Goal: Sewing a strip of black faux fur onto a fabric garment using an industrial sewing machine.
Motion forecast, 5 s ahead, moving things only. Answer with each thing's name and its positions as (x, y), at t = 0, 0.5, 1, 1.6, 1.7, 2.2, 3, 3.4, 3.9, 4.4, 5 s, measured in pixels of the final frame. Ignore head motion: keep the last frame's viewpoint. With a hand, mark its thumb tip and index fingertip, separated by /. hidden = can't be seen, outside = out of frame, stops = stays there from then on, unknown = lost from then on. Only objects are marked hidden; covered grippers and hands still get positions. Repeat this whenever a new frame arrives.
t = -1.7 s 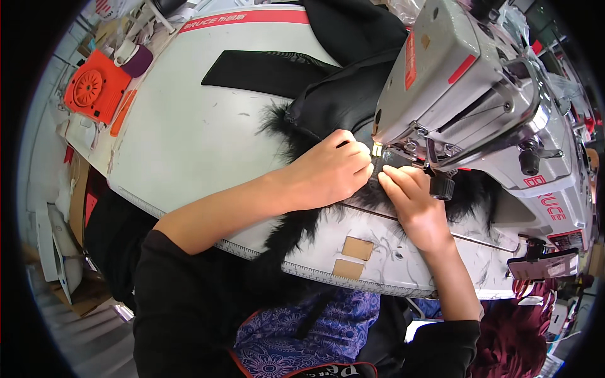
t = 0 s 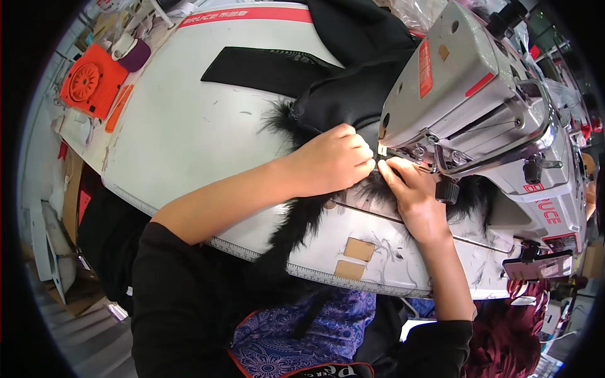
black fabric garment: (345, 94) (342, 93) (342, 92) (342, 92) (342, 91) (344, 90) (349, 100) (347, 107) (344, 110) (344, 107) (354, 104)
black faux fur strip: (301, 219) (300, 213) (298, 216) (299, 216) (300, 216) (300, 215) (304, 222) (313, 233) (281, 242) (278, 236) (285, 222)
left hand: (352, 174)/(364, 165) (357, 165)/(359, 159) (359, 165)/(360, 160) (358, 164)/(359, 160) (359, 164)/(360, 159) (354, 163)/(369, 153) (339, 175)/(354, 162) (341, 198)/(343, 177) (323, 190)/(336, 179) (321, 186)/(337, 173) (348, 175)/(362, 170)
right hand: (399, 191)/(383, 168) (402, 179)/(385, 159) (402, 179)/(385, 158) (400, 180)/(384, 158) (400, 179)/(383, 155) (401, 179)/(386, 155) (396, 194)/(395, 171) (393, 200)/(382, 174) (389, 189)/(380, 173) (393, 193)/(379, 171) (393, 215)/(421, 171)

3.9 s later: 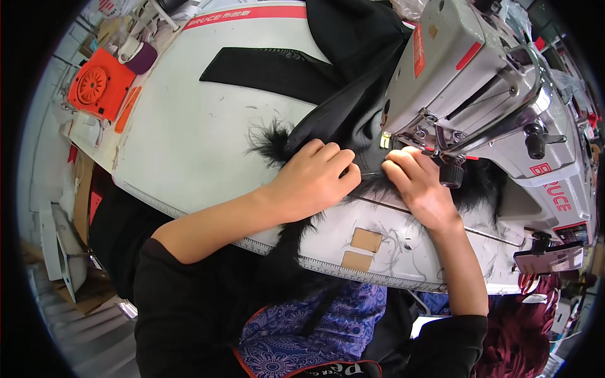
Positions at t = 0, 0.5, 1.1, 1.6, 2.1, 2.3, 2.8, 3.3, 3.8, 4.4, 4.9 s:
black fabric garment: (352, 102) (352, 99) (362, 96) (361, 100) (358, 101) (360, 102) (360, 100) (359, 99) (361, 97) (361, 94) (362, 91)
black faux fur strip: (291, 234) (289, 228) (295, 214) (292, 225) (291, 224) (292, 222) (292, 224) (293, 219) (297, 216) (299, 217) (303, 209)
left hand: (333, 181)/(346, 171) (331, 177)/(347, 165) (358, 166)/(372, 161) (356, 175)/(371, 163) (350, 171)/(368, 160) (350, 171)/(367, 161) (353, 171)/(363, 162) (353, 164)/(357, 160) (350, 162)/(351, 158) (355, 161)/(362, 157) (366, 150)/(365, 147)
right hand: (399, 181)/(390, 165) (404, 185)/(389, 163) (404, 207)/(431, 163) (407, 184)/(393, 161) (408, 182)/(403, 167) (426, 178)/(416, 167) (393, 184)/(386, 160) (397, 183)/(395, 162) (400, 184)/(400, 162) (415, 183)/(397, 158) (422, 181)/(404, 154)

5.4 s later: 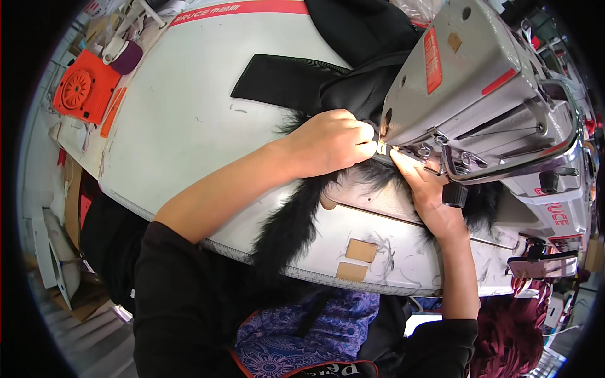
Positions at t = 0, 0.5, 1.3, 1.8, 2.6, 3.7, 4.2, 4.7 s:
black fabric garment: (357, 91) (358, 90) (358, 88) (369, 95) (368, 93) (372, 94) (374, 90) (370, 94)
black faux fur strip: (295, 215) (295, 216) (295, 216) (296, 231) (295, 228) (294, 212) (296, 210) (298, 218)
left hand: (358, 155)/(372, 149) (359, 156)/(368, 148) (356, 156)/(369, 149) (364, 176)/(382, 165) (349, 163)/(366, 151) (346, 160)/(364, 153) (343, 150)/(367, 149) (353, 160)/(358, 165)
right hand: (417, 186)/(402, 154) (417, 187)/(394, 157) (418, 183)/(395, 154) (424, 174)/(425, 165) (398, 187)/(396, 161) (402, 184)/(390, 163) (410, 185)/(402, 160) (405, 175)/(396, 150)

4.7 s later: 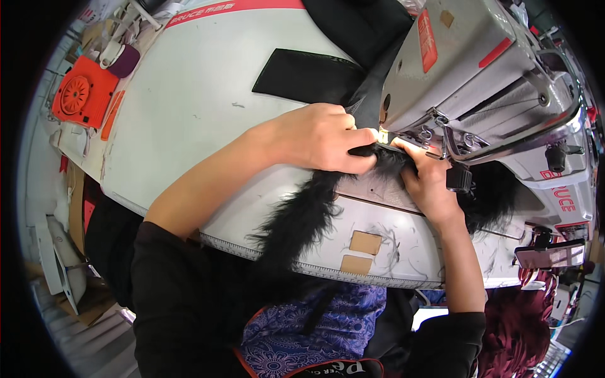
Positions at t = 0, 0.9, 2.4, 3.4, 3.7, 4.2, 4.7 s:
left hand: (354, 151)/(360, 156) (357, 153)/(352, 149) (356, 152)/(371, 143) stops
right hand: (408, 166)/(398, 141) (403, 178)/(392, 149) (410, 170)/(393, 142) (414, 167)/(400, 141) (407, 153)/(412, 149) (416, 169)/(397, 141) (408, 170)/(393, 142)

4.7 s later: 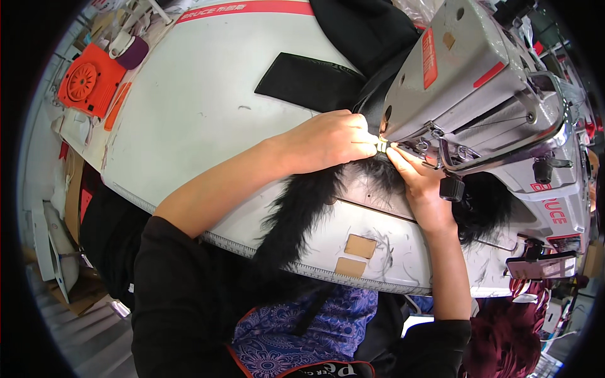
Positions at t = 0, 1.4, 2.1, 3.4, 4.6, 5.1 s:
black faux fur strip: (301, 208) (300, 206) (293, 211) (255, 191) (280, 213) (306, 289)
red-handled scissors: hidden hidden hidden (515, 273) (359, 261) (387, 285)
left hand: (355, 157)/(370, 150) (352, 162)/(368, 156) (332, 165)/(344, 162) (287, 160)/(287, 157) (316, 165)/(314, 163) (314, 267)/(316, 255)
right hand: (405, 177)/(391, 150) (407, 176)/(391, 156) (404, 187)/(395, 168) (524, 275)/(530, 273) (384, 234)/(349, 245) (376, 293)/(386, 265)

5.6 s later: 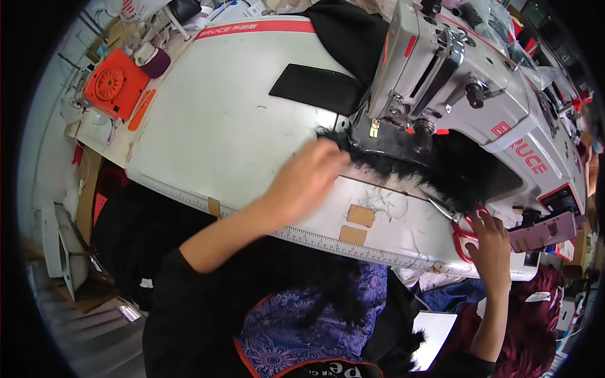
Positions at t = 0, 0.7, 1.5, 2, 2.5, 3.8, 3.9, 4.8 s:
left hand: (334, 174)/(343, 158) (346, 146)/(346, 139) (349, 147)/(362, 137) (345, 148)/(366, 141) (348, 148)/(353, 127) (340, 153)/(363, 145) (339, 154)/(361, 145) (347, 160)/(362, 149)
right hand: (471, 242)/(473, 214) (375, 157)/(375, 141) (367, 163)/(370, 140) (373, 166)/(374, 142) (379, 161)/(376, 141) (382, 166)/(375, 148) (384, 167)/(374, 150) (386, 174)/(378, 153)

